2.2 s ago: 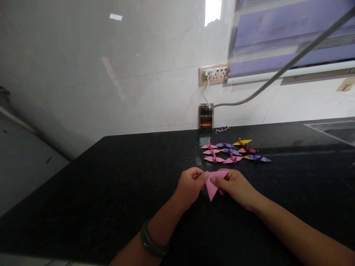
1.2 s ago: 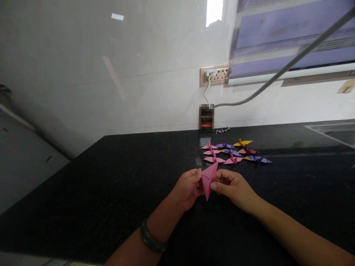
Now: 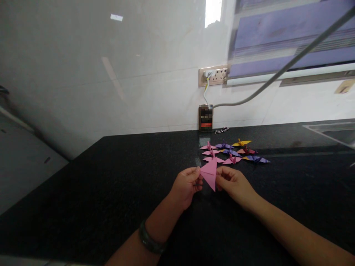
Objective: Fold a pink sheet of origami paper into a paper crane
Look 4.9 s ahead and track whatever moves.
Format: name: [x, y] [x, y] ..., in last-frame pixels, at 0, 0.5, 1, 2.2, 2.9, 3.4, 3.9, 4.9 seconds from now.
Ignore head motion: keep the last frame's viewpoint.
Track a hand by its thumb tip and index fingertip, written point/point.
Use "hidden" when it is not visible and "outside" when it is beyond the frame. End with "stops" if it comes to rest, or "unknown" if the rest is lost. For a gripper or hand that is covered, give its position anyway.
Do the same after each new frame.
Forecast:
pink origami paper sheet: [210, 173] [220, 181] [219, 185] [218, 185] [219, 184] [210, 173] [210, 174] [214, 176]
left hand: [200, 168]/[202, 175] [207, 173]/[210, 183] [211, 177]/[210, 189] [213, 182]/[209, 187] [213, 182]/[214, 185] [208, 173]/[206, 174] [217, 184]/[218, 182] [220, 187]/[218, 195]
right hand: [213, 177]/[215, 180] [216, 181]/[217, 182] [218, 185]/[214, 184] [214, 177]/[214, 181] [217, 177]/[214, 177] [216, 175]/[215, 165] [215, 178]/[216, 170] [216, 172]/[216, 171]

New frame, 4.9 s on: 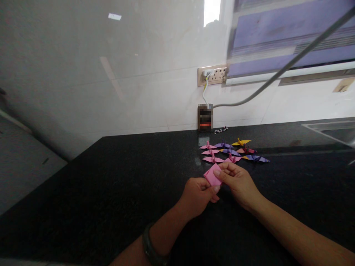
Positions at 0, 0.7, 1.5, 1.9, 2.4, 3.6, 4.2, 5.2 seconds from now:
pink origami paper sheet: [214, 176] [213, 178] [214, 182] [214, 182] [207, 172] [208, 177] [209, 184] [206, 176]
left hand: [220, 187]/[218, 195] [216, 186]/[211, 200] [213, 182]/[209, 197] [210, 179]/[208, 199] [207, 174]/[209, 178] [210, 176]/[208, 183] [210, 177]/[209, 179] [204, 171]/[204, 171]
right hand: [216, 172]/[215, 171] [215, 174]/[215, 173] [215, 176]/[216, 177] [215, 177]/[216, 177] [211, 182]/[213, 184] [214, 178]/[217, 184] [213, 179]/[215, 185] [214, 177]/[216, 174]

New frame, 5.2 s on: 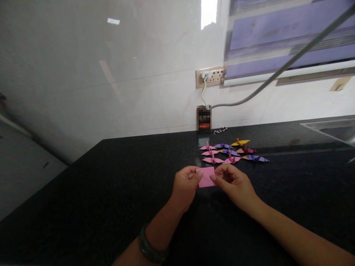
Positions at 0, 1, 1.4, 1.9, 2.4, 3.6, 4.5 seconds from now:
right hand: [213, 177]/[216, 174] [216, 176]/[215, 177] [216, 177]/[216, 179] [217, 181]/[209, 175] [216, 187]/[205, 183] [215, 180]/[216, 184] [214, 185]/[206, 178]

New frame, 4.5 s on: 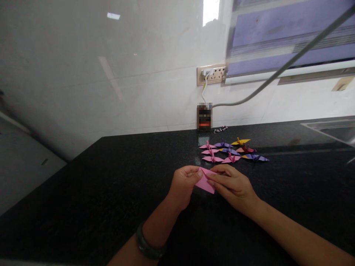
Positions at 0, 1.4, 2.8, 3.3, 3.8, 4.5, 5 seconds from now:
left hand: [204, 173]/[206, 171] [207, 174]/[206, 175] [203, 172]/[204, 176] [206, 173]/[208, 175] [207, 172]/[209, 172] [211, 175]/[214, 180] [205, 174]/[210, 179]
right hand: [214, 183]/[205, 177] [209, 184]/[215, 188] [216, 185]/[207, 178] [217, 185]/[209, 180] [214, 175]/[213, 177] [216, 173]/[216, 178] [212, 180]/[209, 179]

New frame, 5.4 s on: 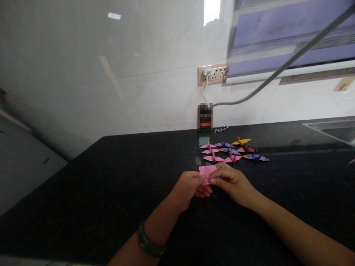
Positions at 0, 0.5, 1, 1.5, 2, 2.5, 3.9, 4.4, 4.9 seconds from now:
pink origami paper sheet: [207, 174] [209, 173] [208, 173] [211, 185] [212, 185] [213, 185] [209, 180] [209, 179] [207, 173]
left hand: [208, 175]/[211, 184] [211, 175]/[213, 183] [213, 178]/[211, 183] [207, 185]/[207, 192] [207, 182]/[209, 184] [209, 176]/[207, 181] [204, 171]/[202, 179] [203, 169]/[202, 178] [200, 165]/[209, 171]
right hand: [213, 180]/[210, 182] [212, 176]/[213, 179] [214, 173]/[214, 177] [213, 186]/[214, 188] [209, 188]/[214, 194] [208, 187]/[209, 192] [210, 180]/[208, 186] [210, 181]/[208, 187] [217, 182]/[208, 176]

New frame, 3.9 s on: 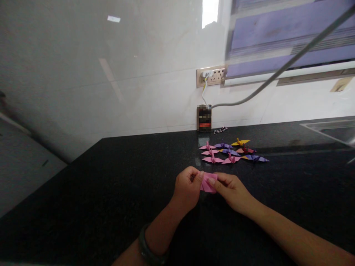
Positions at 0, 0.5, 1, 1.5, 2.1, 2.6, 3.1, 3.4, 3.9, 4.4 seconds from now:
pink origami paper sheet: [209, 182] [208, 181] [206, 174] [207, 177] [207, 180] [205, 183] stops
left hand: [203, 173]/[201, 180] [203, 171]/[202, 179] [199, 166]/[209, 172] [205, 172]/[208, 173] [204, 172]/[209, 173] [205, 175]/[209, 179] [205, 173]/[207, 179] [205, 172]/[207, 175] stops
right hand: [209, 182]/[207, 187] [209, 182]/[207, 189] [216, 183]/[208, 178] [214, 174]/[214, 171] [216, 178]/[209, 172] [216, 187]/[205, 182] [214, 190]/[205, 185] [210, 184]/[210, 181] [209, 181]/[211, 186] [208, 186]/[211, 186]

